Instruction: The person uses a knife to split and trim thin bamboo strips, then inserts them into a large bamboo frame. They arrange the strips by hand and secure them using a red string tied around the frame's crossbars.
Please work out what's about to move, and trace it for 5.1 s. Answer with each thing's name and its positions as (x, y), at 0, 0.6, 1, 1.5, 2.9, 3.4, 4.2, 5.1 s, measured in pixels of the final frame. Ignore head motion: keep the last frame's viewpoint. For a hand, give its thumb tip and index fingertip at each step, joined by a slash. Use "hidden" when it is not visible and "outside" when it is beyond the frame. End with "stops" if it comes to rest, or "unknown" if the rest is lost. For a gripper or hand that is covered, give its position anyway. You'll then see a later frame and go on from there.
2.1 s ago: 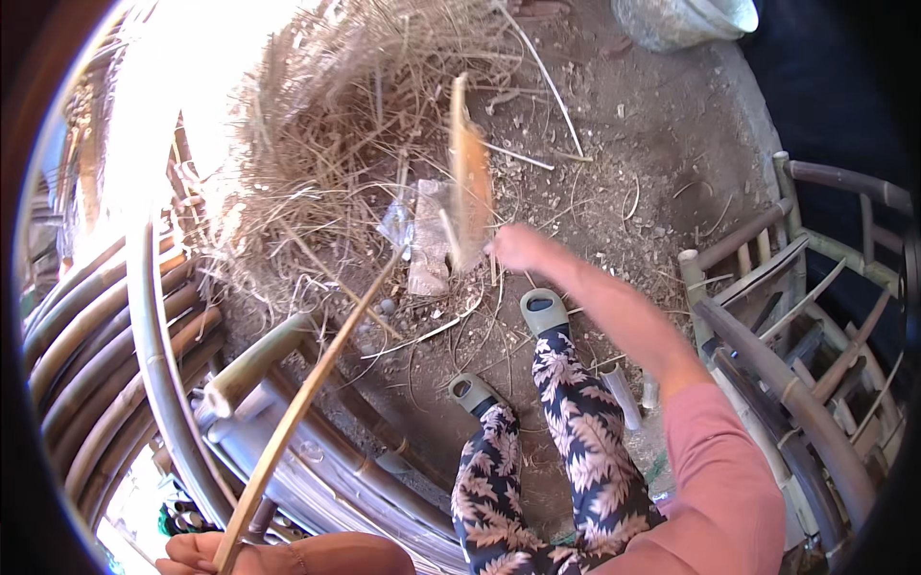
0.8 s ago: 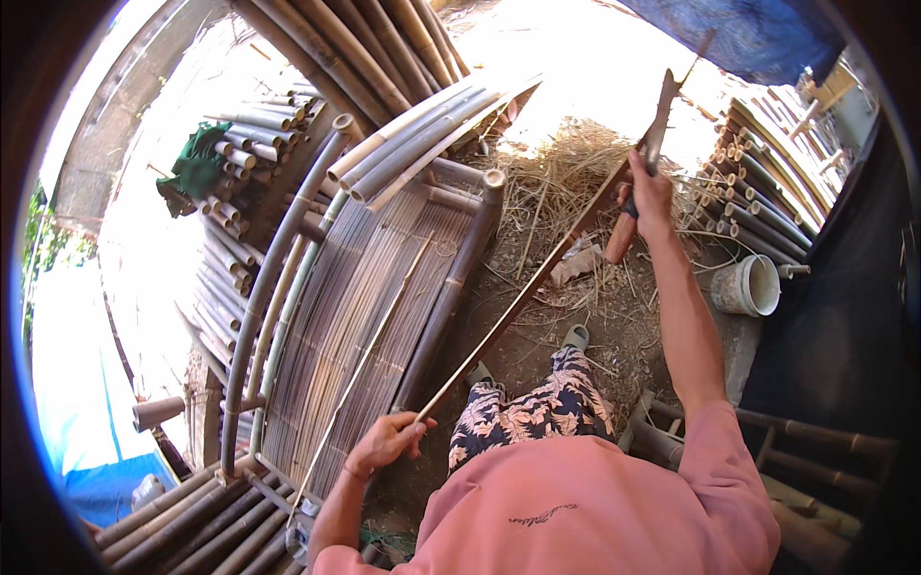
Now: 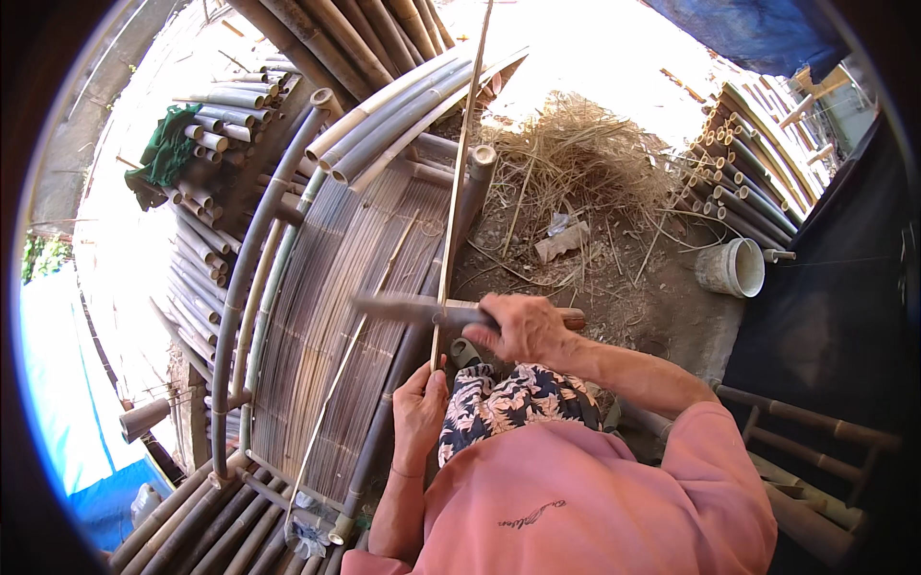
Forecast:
large knife with wooden handle: (460, 312) (518, 235) (608, 107) (609, 117) (646, 81) (560, 116) (489, 242) (555, 155)
long thin bamboo strip: (458, 187) (511, 207) (548, 221) (504, 218) (564, 190) (525, 200) (515, 162) (521, 223)
left hand: (441, 370)/(446, 358) (440, 434)/(444, 422) (431, 471)/(430, 471) (500, 379)/(473, 342) (451, 447)/(449, 421) (486, 293)/(494, 265) (474, 330)/(471, 303) (446, 430)/(457, 413)
right hand: (472, 325)/(496, 307) (542, 228)/(557, 230) (623, 130)/(633, 148) (618, 135)/(624, 153) (651, 93)/(646, 115) (533, 151)/(535, 177) (527, 249)/(542, 231) (579, 187)/(586, 183)

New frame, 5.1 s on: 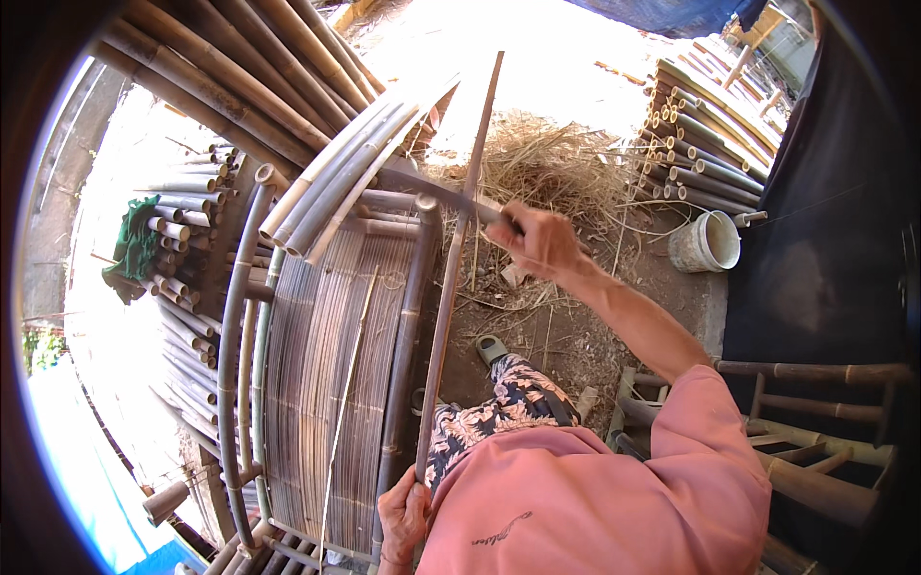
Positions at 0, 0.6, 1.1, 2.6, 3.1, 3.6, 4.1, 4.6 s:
large knife with wooden handle: (468, 206) (531, 155) (431, 268) (532, 137) (517, 141) (454, 348) (528, 124) (438, 275)
long thin bamboo strip: (450, 280) (481, 316) (417, 237) (442, 301) (484, 278) (433, 280) (488, 303) (433, 307)
left hand: (418, 486)/(426, 469) (431, 505)/(441, 505) (434, 372)/(433, 358) (451, 485)/(455, 471) (476, 479)/(470, 460) (438, 386)/(446, 360) (476, 498)/(487, 472) (445, 458)/(471, 467)
right hand: (493, 236)/(509, 223) (528, 160)/(511, 181) (449, 285)/(469, 272) (535, 148)/(545, 170) (540, 158)/(550, 180) (475, 357)/(486, 322) (538, 135)/(552, 161) (465, 294)/(477, 270)

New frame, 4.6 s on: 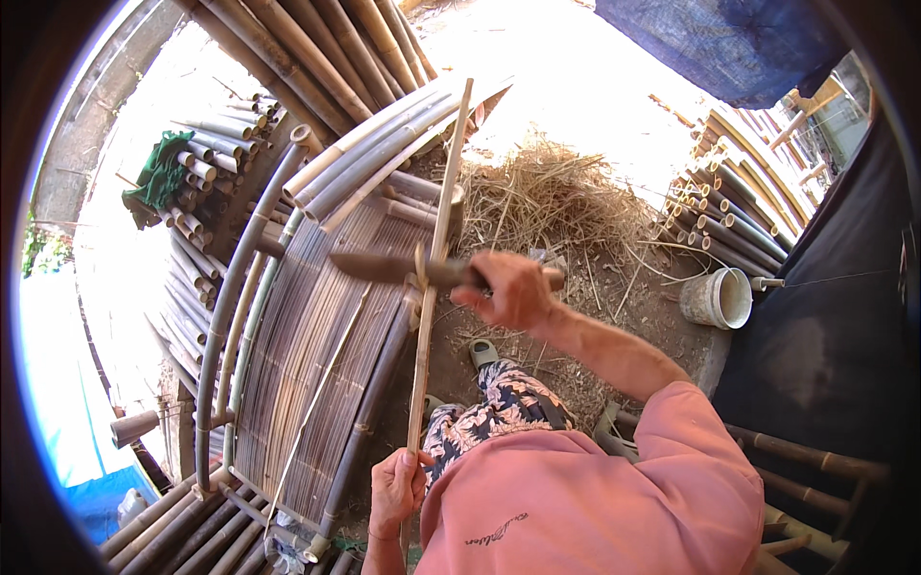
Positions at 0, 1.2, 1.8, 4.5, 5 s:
large knife with wooden handle: (439, 273) (433, 327) (505, 162) (520, 220) (544, 169)
long thin bamboo strip: (429, 302) (365, 297) (515, 136) (551, 120) (513, 54)
left hand: (406, 450)/(429, 466) (341, 270)/(374, 281) (308, 34)/(361, 40) outside outside
right hand: (461, 297)/(480, 276) (420, 304)/(419, 317) (519, 141)/(518, 147) (530, 214)/(526, 214) (537, 158)/(541, 168)

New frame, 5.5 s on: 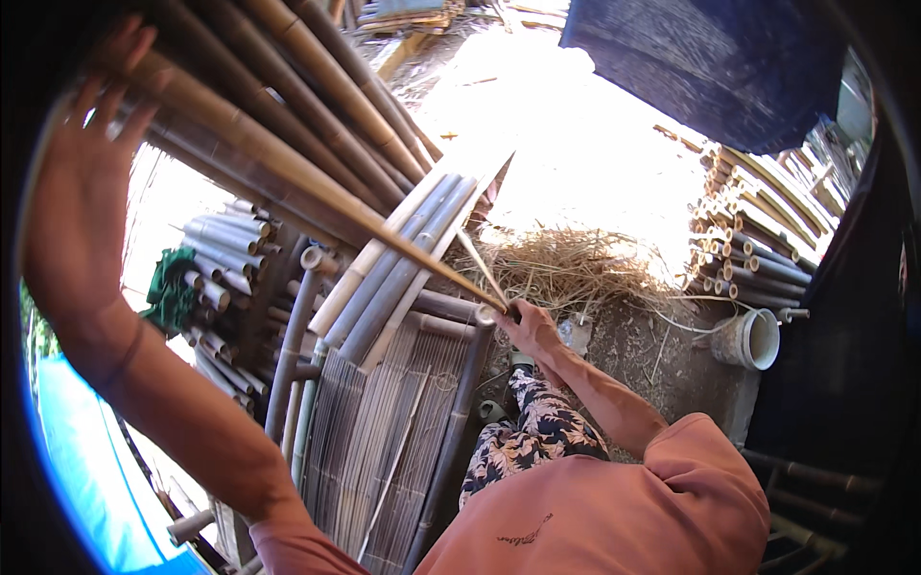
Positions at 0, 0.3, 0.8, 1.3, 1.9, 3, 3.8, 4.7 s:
large knife with wooden handle: (501, 292) (379, 338) (440, 347) (566, 345) (479, 346) (401, 441) (412, 389) (447, 234)
long thin bamboo strip: (403, 247) (460, 242) (454, 370) (442, 370) (446, 432) (389, 484) stops
pale thin bamboo strip: (396, 460) (396, 460) (396, 460) (396, 460) (396, 460) (359, 489) (461, 294) (368, 303)
right hand: (492, 316)/(508, 315) (436, 280)/(448, 297) (461, 307)/(468, 324) (579, 339)/(583, 348) (521, 344)/(512, 332) (438, 439)/(447, 426) (430, 423)/(423, 424) (468, 240)/(473, 239)

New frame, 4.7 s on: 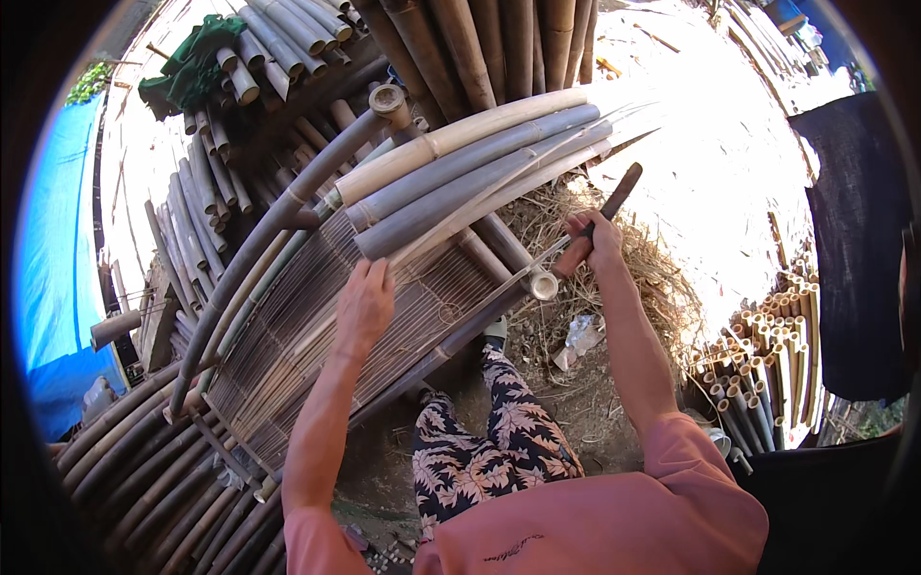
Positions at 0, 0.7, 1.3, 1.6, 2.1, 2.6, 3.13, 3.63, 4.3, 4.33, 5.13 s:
large knife with wooden handle: (600, 218) (595, 457) (593, 432) (595, 425) (454, 366) (386, 323) (375, 326) stops
long thin bamboo strip: (504, 290) (570, 242) (572, 226) (545, 258) stops
pale thin bamboo strip: (439, 230) (534, 214) (534, 214) (526, 205) (509, 212) stops
dark-backed bamboo slat: (312, 265) (312, 265) (312, 265) (312, 265) (312, 265) (339, 254) (345, 257) (335, 267) (336, 257) (330, 265) (339, 296)
dark-backed bamboo slat: (315, 270) (315, 270) (315, 270) (315, 270) (315, 270) (342, 260) (349, 262) (338, 271) (339, 265) (334, 273) (342, 303)
left hand: (390, 277)/(385, 268) (471, 322)/(464, 324) (515, 287)/(507, 282) (476, 257)/(456, 263) (328, 346)/(320, 350) (295, 282)/(283, 273) (292, 274)/(286, 278) (274, 286)/(268, 289) (246, 303)/(248, 308) (245, 302)/(248, 309) (245, 316)/(258, 326)
right hand: (586, 211)/(590, 211) (580, 459)/(581, 458) (579, 444)/(583, 440) (584, 441)/(588, 436) (483, 391)/(487, 359) (422, 329)/(411, 307) (355, 255)/(355, 233) (309, 245)/(321, 222) (267, 244)/(286, 239) (269, 246)/(287, 241) (299, 273)/(315, 266)

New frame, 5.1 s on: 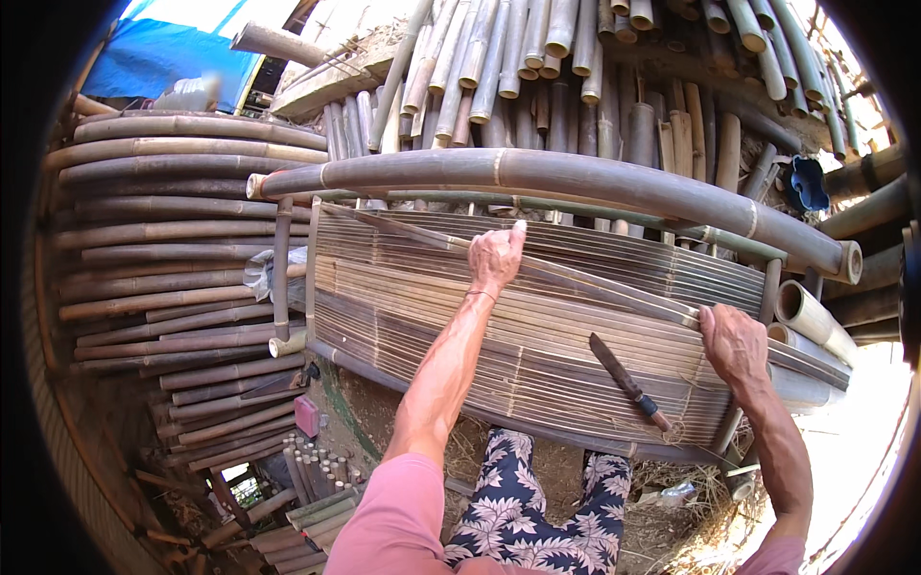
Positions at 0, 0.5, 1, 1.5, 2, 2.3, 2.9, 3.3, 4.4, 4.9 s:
long thin bamboo strip: (763, 467) (763, 467) (763, 467) (763, 467) (763, 467) (763, 467) (763, 467) (763, 467) (808, 465) (774, 466)
dark-backed bamboo slat: (576, 275) (566, 269) (648, 272) (798, 439) (750, 508) (797, 477) (806, 443) (795, 423) (800, 452) (802, 425)
dark-backed bamboo slat: (573, 285) (566, 279) (646, 281) (775, 441) (734, 498) (765, 474) (764, 441) (781, 421) (763, 448) (767, 447)
left hand: (524, 220)/(516, 244) (534, 225)/(526, 244) (655, 241)/(637, 263) (554, 385)/(537, 387) (654, 533)/(632, 532) (717, 511)/(712, 503) (749, 485)/(751, 476) (740, 452)/(742, 439) (771, 461)/(764, 449) (763, 427)/(754, 415)
right hand: (702, 311)/(720, 326) (708, 314)/(727, 326) (835, 319)/(838, 337) (875, 437)/(874, 448) (655, 526)/(643, 513) (729, 506)/(727, 487) (808, 445)/(806, 444) (779, 422)/(784, 421) (803, 451)/(800, 444) (784, 458)/(782, 453)

